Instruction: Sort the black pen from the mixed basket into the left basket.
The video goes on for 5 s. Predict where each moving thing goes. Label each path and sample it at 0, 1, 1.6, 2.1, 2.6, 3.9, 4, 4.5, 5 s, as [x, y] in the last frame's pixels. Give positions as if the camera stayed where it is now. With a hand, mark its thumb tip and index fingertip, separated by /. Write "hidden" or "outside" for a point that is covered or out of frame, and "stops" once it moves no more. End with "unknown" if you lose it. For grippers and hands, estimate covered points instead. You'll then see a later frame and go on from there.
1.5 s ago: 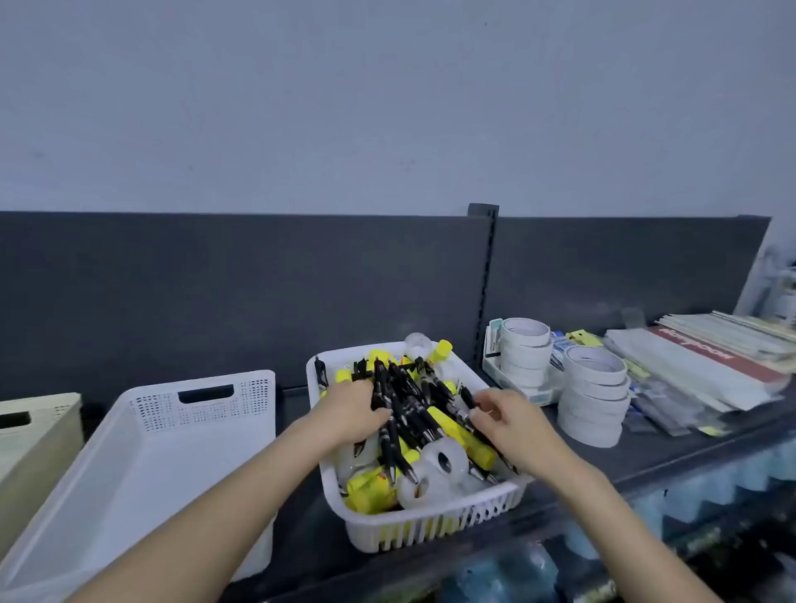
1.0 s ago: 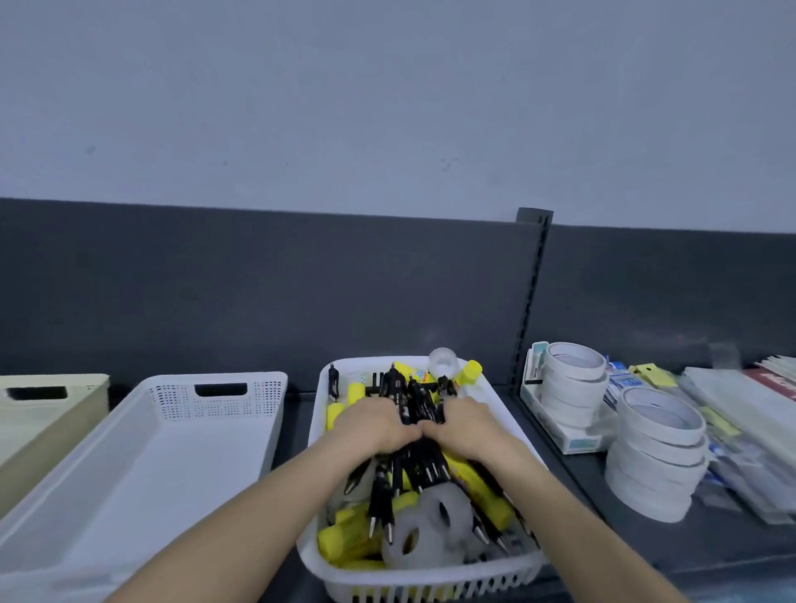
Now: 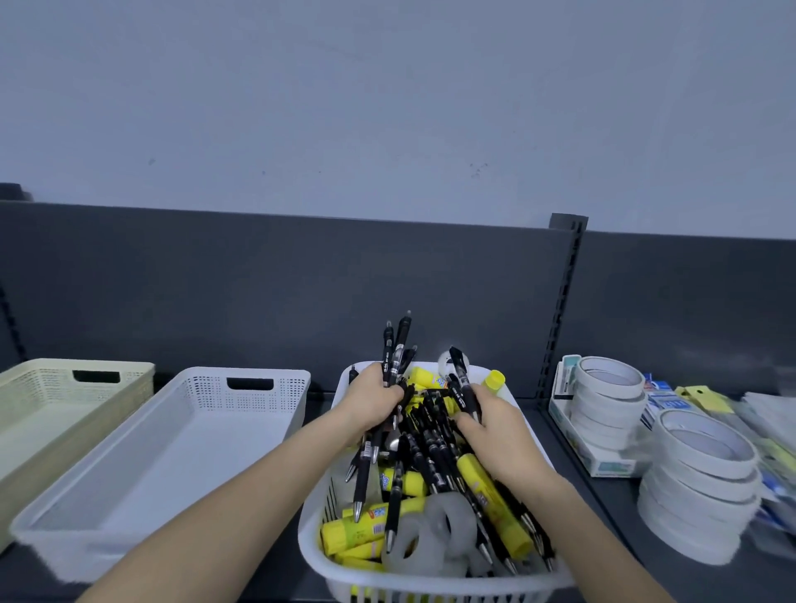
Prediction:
bunch of black pens: [386, 410] outside outside outside outside hidden hidden hidden hidden
bunch of black pens: [465, 395] [49, 383] [11, 452] [20, 444] hidden hidden hidden hidden hidden
bunch of black pens: hidden hidden hidden hidden hidden [391, 466] [381, 457] [325, 408] [392, 395]
bunch of black pens: hidden hidden hidden hidden hidden [483, 458] [484, 454] [451, 415] [435, 420]
left hand: [394, 389]/[400, 387] outside [0, 429]/[25, 397] [25, 401]/[65, 372] [122, 399]/[157, 370] [410, 450]/[388, 443] [404, 434]/[384, 435] [348, 385]/[333, 403] [384, 416]/[380, 417]
right hand: [464, 411]/[457, 405] [70, 379]/[61, 389] [13, 438]/[57, 419] [38, 408]/[71, 393] [164, 414]/[206, 392] [496, 471]/[498, 484] [503, 465]/[501, 476] [451, 421]/[458, 420] [449, 438]/[449, 444]

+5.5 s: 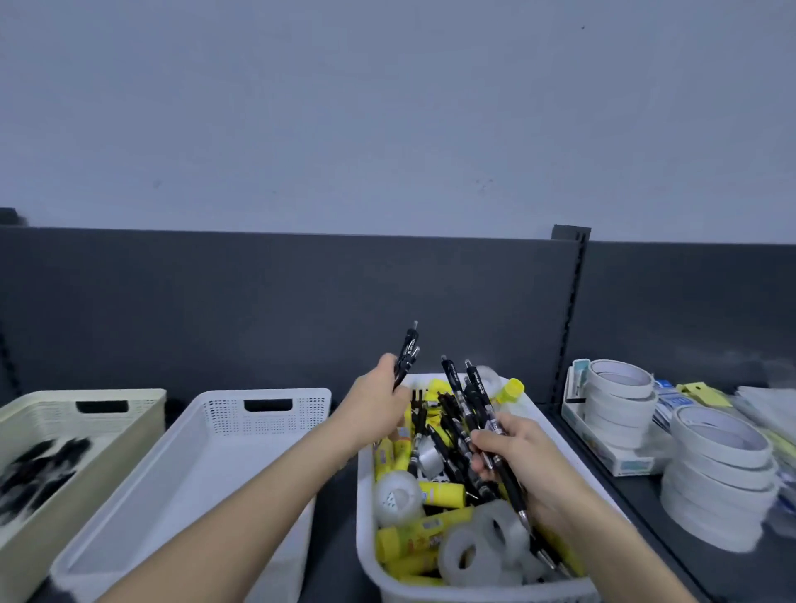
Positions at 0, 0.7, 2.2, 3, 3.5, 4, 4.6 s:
bunch of black pens: [403, 363] outside hidden hidden hidden hidden hidden
bunch of black pens: [485, 429] [133, 440] hidden hidden hidden hidden hidden
bunch of black pens: hidden hidden hidden [460, 429] [456, 393] [428, 359] [438, 418]
bunch of black pens: hidden hidden hidden [536, 469] [534, 455] [525, 408] [496, 432]
left hand: [397, 382]/[403, 380] outside [357, 453]/[366, 425] [498, 473]/[465, 423] [463, 416]/[454, 407] [437, 351]/[433, 346] [454, 398]/[456, 385]
right hand: [467, 437]/[466, 436] [114, 457]/[108, 445] [450, 483]/[458, 454] [520, 475]/[538, 485] [525, 447]/[539, 462] [517, 391]/[514, 401] [480, 417]/[472, 426]

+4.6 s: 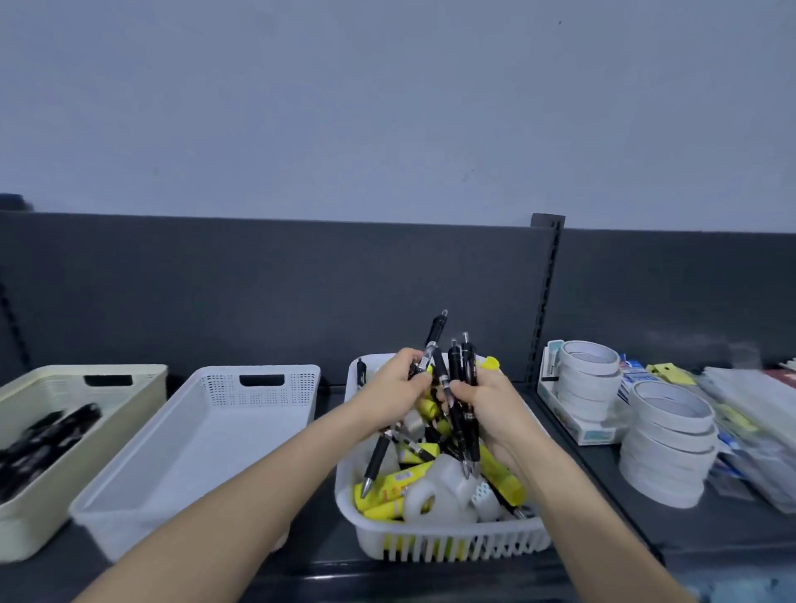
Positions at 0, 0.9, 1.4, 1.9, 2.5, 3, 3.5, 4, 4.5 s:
bunch of black pens: [410, 385] outside outside hidden hidden hidden hidden hidden hidden
bunch of black pens: [461, 398] [29, 417] [52, 459] hidden hidden hidden hidden hidden hidden
bunch of black pens: hidden hidden hidden hidden hidden [408, 426] [410, 400] [398, 394] [379, 346]
bunch of black pens: hidden hidden hidden hidden hidden [444, 398] [444, 406] [430, 401] [434, 363]
left hand: [426, 369]/[430, 358] [16, 390]/outside [36, 402]/[56, 387] [189, 382]/[213, 375] [397, 417]/[410, 414] [399, 423]/[405, 426] [411, 409]/[416, 392] [397, 401]/[397, 398] [387, 346]/[397, 324]
right hand: [450, 386]/[441, 392] [41, 400]/[24, 391] [80, 400]/[96, 394] [256, 404]/[276, 387] [490, 428]/[492, 425] [442, 411]/[460, 411] [457, 421]/[460, 419] [433, 413]/[438, 415] [416, 353]/[411, 359]

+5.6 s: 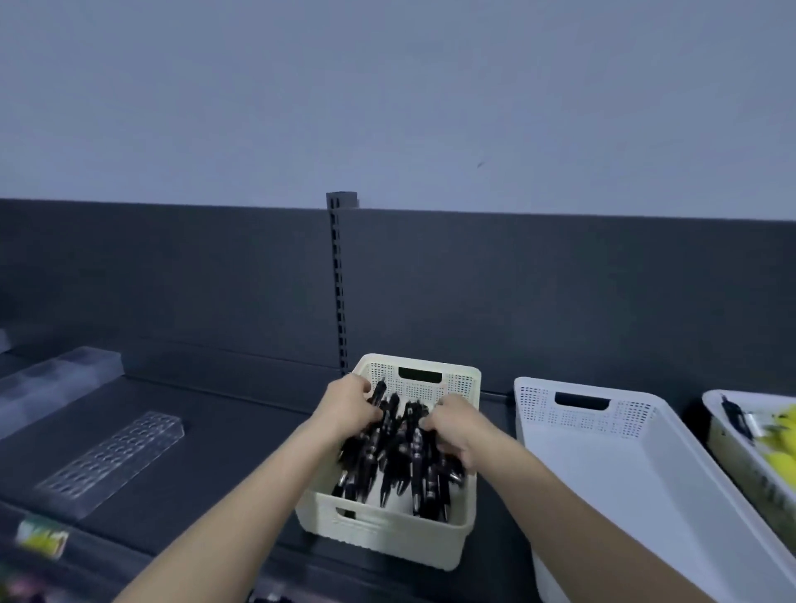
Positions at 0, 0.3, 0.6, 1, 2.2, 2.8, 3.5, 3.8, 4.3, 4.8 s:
bunch of black pens: [367, 433] [373, 454] hidden hidden hidden hidden hidden hidden hidden hidden
pair of yellow glue sticks: hidden hidden hidden hidden outside outside [551, 464] stops
pair of yellow glue sticks: hidden hidden hidden hidden outside outside [614, 452] [628, 456] stops
left hand: [380, 412]/[375, 397] [388, 399]/[386, 377] [457, 398]/[455, 371] [707, 455]/[687, 413] outside outside [570, 443]/[565, 424] [606, 414]/[598, 410] outside/[788, 449] outside
right hand: [423, 423]/[423, 416] [446, 407]/[442, 396] [524, 416]/[529, 389] outside outside outside [620, 441]/[625, 443] [712, 425]/[726, 446] outside outside

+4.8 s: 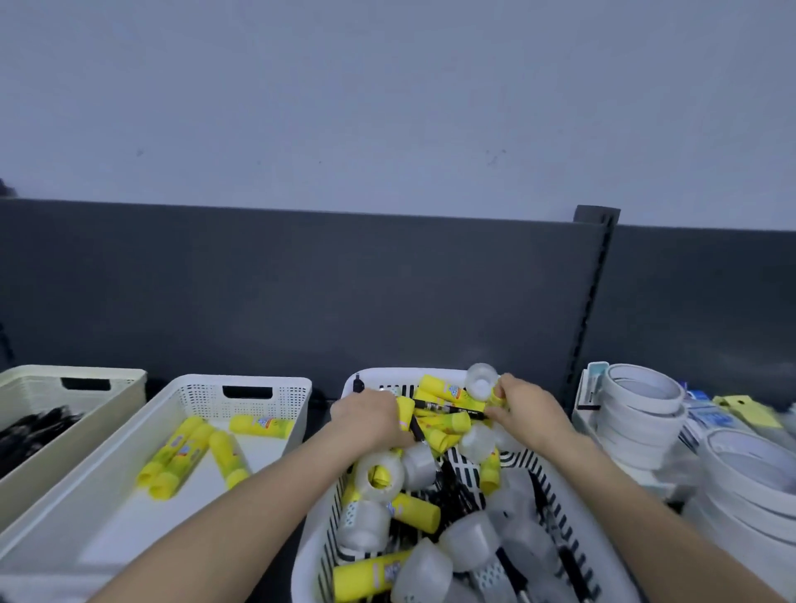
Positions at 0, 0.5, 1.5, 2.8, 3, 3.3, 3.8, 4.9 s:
pair of yellow glue sticks: [396, 425] [387, 434] [195, 472] hidden hidden hidden hidden hidden
yellow glue stick: [496, 398] [465, 396] [259, 421] hidden hidden hidden hidden hidden
bunch of yellow glue sticks: hidden hidden hidden [440, 435] [437, 438] [441, 437] [430, 428] [170, 464]
pair of yellow glue sticks: hidden hidden [425, 405] [459, 402] [453, 400] [482, 386] [487, 390] [218, 462]
left hand: [406, 429]/[386, 419] [401, 435]/[395, 421] [228, 408]/[234, 380] [430, 452]/[459, 425] [423, 451]/[447, 427] [419, 465]/[448, 435] [414, 449]/[444, 424] [178, 440]/[194, 412]
right hand: [488, 404]/[503, 398] [471, 373]/[467, 371] [268, 419]/[270, 405] [459, 427]/[461, 415] [464, 423]/[467, 414] [505, 403]/[510, 397] [496, 411]/[497, 407] [231, 427]/[252, 442]

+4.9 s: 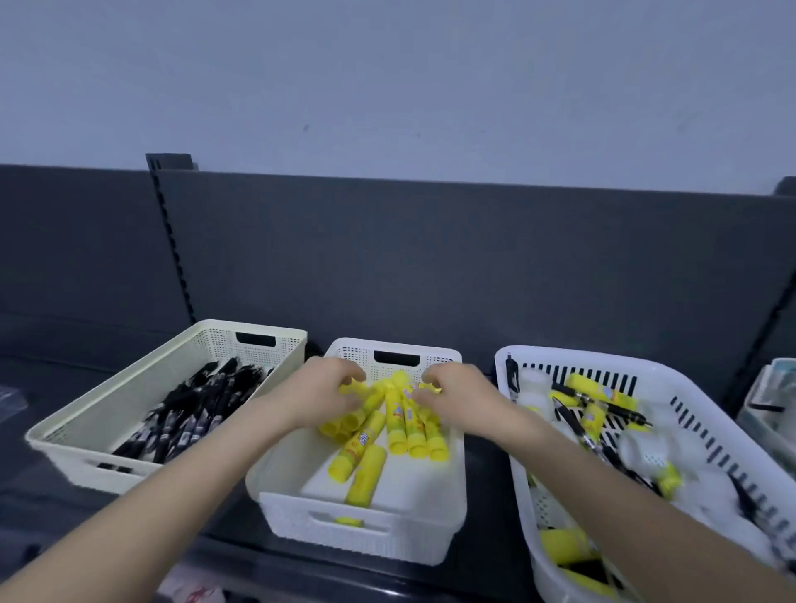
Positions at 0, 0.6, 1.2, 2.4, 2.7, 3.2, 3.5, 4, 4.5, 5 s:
pair of yellow glue sticks: [417, 420] [440, 412] hidden hidden hidden hidden hidden hidden hidden hidden
yellow glue stick: [570, 545] [570, 545] [594, 503] [419, 484] hidden hidden hidden hidden hidden hidden
yellow glue stick: [587, 493] [587, 493] [628, 462] [444, 443] hidden hidden hidden hidden hidden hidden
clear tape roll: hidden [700, 527] [700, 527] [700, 527] [700, 527] [700, 527] [667, 478] hidden hidden hidden
clear tape roll: hidden hidden hidden hidden [736, 542] [734, 535] [722, 525] hidden hidden hidden
bunch of black pens: hidden hidden hidden hidden hidden hidden hidden [652, 500] [604, 442] [684, 452]
left hand: [363, 396]/[367, 372] [596, 524]/[559, 514] [600, 512]/[570, 490] [474, 415]/[465, 405] [575, 420]/[580, 419] [652, 474]/[668, 470] [647, 491]/[681, 458] [586, 491]/[583, 480] [573, 467]/[574, 461] [584, 466]/[566, 460]
right hand: [413, 389]/[435, 405] [666, 475]/[671, 478] [654, 466]/[669, 464] [570, 405]/[566, 416] [710, 450]/[705, 462] [706, 520]/[730, 512] [725, 568]/[717, 529] [660, 476]/[678, 470] [609, 451]/[617, 448] [648, 434]/[658, 446]

